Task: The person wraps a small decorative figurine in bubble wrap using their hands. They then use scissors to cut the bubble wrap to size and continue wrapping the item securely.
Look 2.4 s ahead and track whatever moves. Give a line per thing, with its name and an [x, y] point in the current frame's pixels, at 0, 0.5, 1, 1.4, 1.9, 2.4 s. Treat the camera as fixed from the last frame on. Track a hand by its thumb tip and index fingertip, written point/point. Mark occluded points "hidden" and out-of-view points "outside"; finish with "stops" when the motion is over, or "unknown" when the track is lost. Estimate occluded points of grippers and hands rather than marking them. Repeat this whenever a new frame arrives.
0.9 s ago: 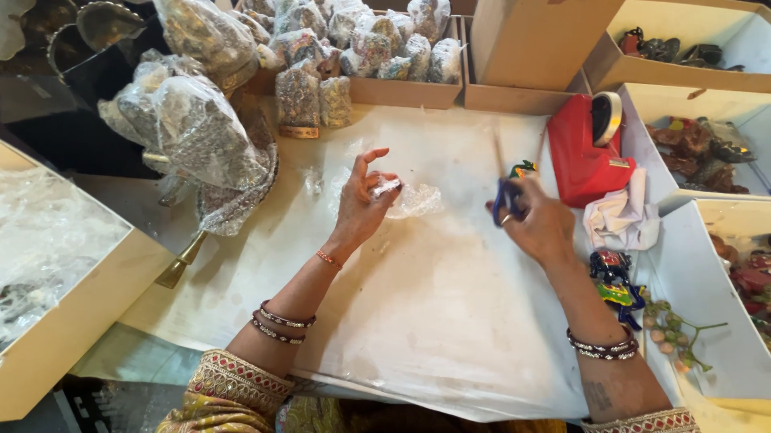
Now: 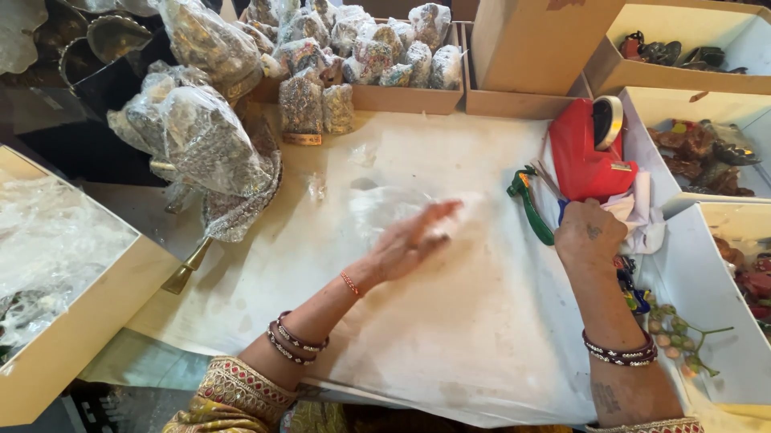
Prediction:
clear bubble wrap sheet: [398, 212] [417, 236] [423, 238] [439, 243] [444, 250] [445, 253]
left hand: [446, 239]/[455, 205] [455, 287]/[458, 284] [396, 215]/[377, 179] [413, 216]/[398, 178] [415, 222]/[408, 212] [430, 231]/[424, 224]
right hand: [569, 227]/[574, 220] [463, 237]/[456, 217] [466, 241]/[465, 217] [477, 236]/[468, 211] [492, 224]/[482, 212] [490, 223]/[490, 216]

